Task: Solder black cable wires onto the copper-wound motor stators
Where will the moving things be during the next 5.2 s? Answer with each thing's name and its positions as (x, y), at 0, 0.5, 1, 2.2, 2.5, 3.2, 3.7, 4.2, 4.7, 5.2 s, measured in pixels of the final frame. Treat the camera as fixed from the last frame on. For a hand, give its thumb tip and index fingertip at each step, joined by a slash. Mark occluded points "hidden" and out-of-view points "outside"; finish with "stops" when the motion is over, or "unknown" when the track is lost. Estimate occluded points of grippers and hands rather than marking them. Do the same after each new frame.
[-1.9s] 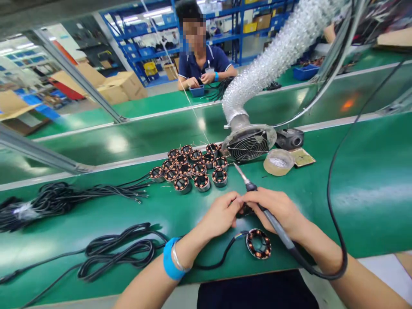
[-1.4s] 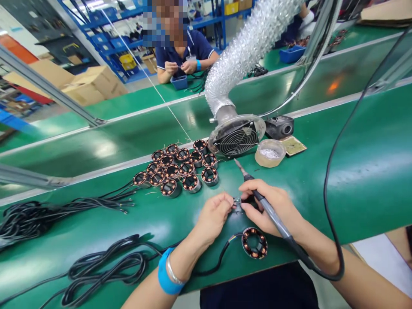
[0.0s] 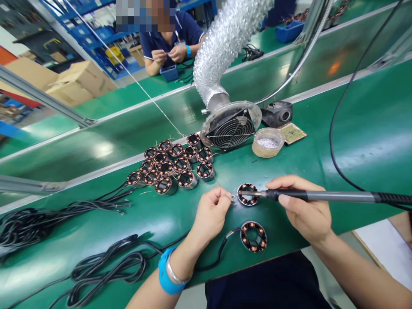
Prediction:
soldering iron: (308, 196) (306, 199) (312, 220) (261, 211) (264, 215) (272, 211) (266, 209) (295, 214) (312, 220) (311, 232)
right hand: (277, 193)/(270, 186) (275, 197)/(266, 193) (280, 209)/(268, 203) (238, 196)/(228, 195) (244, 200)/(235, 199) (246, 204)/(242, 194) (247, 195)/(241, 189) (264, 199)/(254, 183) (276, 211)/(266, 206) (278, 218)/(264, 214)

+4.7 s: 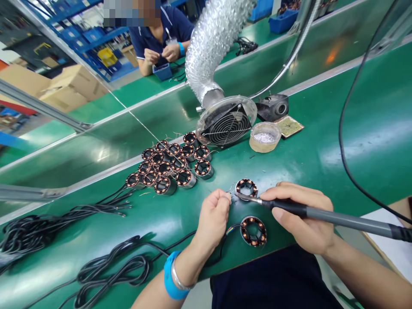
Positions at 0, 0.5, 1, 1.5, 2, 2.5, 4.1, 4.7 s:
soldering iron: (309, 212) (308, 224) (316, 208) (285, 190) (255, 194) (260, 191) hidden hidden
copper-wound stator: (254, 231) (254, 231) (254, 231) (254, 231) (254, 231) (254, 231) (254, 231) (198, 193)
coiled black cable: (121, 274) (123, 272) (122, 273) (121, 274) (120, 270) (132, 253) (97, 300) (114, 303)
coiled black cable: (109, 258) (109, 258) (109, 258) (109, 258) (109, 258) (109, 258) (109, 258) (131, 271)
left hand: (231, 195)/(226, 204) (230, 195)/(226, 205) (229, 197)/(225, 206) (231, 196)/(226, 206) (233, 192)/(229, 200) (226, 186)/(225, 195) (213, 206)/(219, 211) outside/(103, 284)
right hand: (274, 205)/(263, 201) (276, 212)/(261, 209) (279, 193)/(271, 183) (260, 181)/(255, 173) (242, 188)/(230, 188) (246, 190)/(235, 183) unknown

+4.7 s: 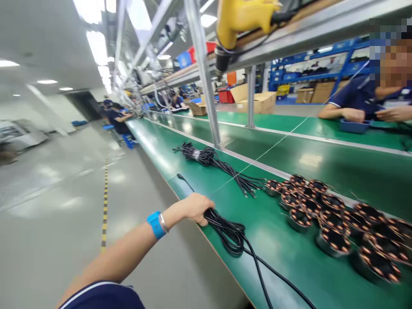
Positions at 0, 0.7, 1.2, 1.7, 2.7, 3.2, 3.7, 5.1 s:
soldering iron: hidden (357, 165) (381, 187) (411, 213) hidden hidden hidden hidden
copper-wound stator: hidden (345, 158) (354, 161) (375, 163) stops
copper-wound stator: (388, 287) (337, 173) (346, 168) (357, 163) stops
coiled black cable: (227, 237) (276, 95) (286, 138) stops
coiled black cable: (227, 227) (279, 88) (289, 134) stops
bundle of black cables: (207, 157) (207, 157) (207, 157) (207, 157) (209, 156) (207, 158) (156, 175) (197, 246)
clear plastic wrap: (196, 154) (196, 154) (196, 154) (196, 154) (196, 154) (196, 154) (196, 177) (231, 262)
left hand: (206, 224)/(212, 211) (257, 102)/(255, 99) (250, 142)/(248, 147) (265, 180)/(266, 187) (229, 178)/(239, 165) (239, 178)/(239, 173) (108, 158)/(94, 167) (27, 221)/(65, 200)

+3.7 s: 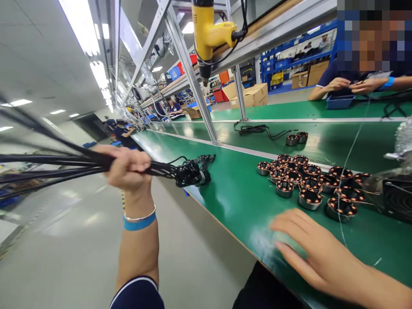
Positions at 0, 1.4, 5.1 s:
bundle of black cables: (164, 170) (205, 220) (182, 199)
clear plastic wrap: (198, 170) (235, 232) (228, 191)
left hand: (132, 151)/(126, 158) (94, 195)/(111, 182) outside
right hand: (266, 236)/(254, 222) (238, 221)/(235, 221) (211, 189)/(223, 200)

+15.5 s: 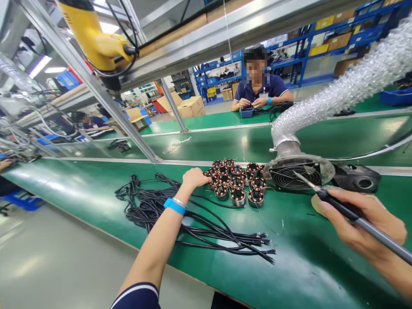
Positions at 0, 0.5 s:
soldering iron: (354, 217) (390, 251)
pair of copper-wound stators: (211, 178) (195, 179)
left hand: (212, 179)/(202, 180) (199, 178)/(189, 183)
right hand: (321, 198)/(325, 189) (347, 222)/(340, 217)

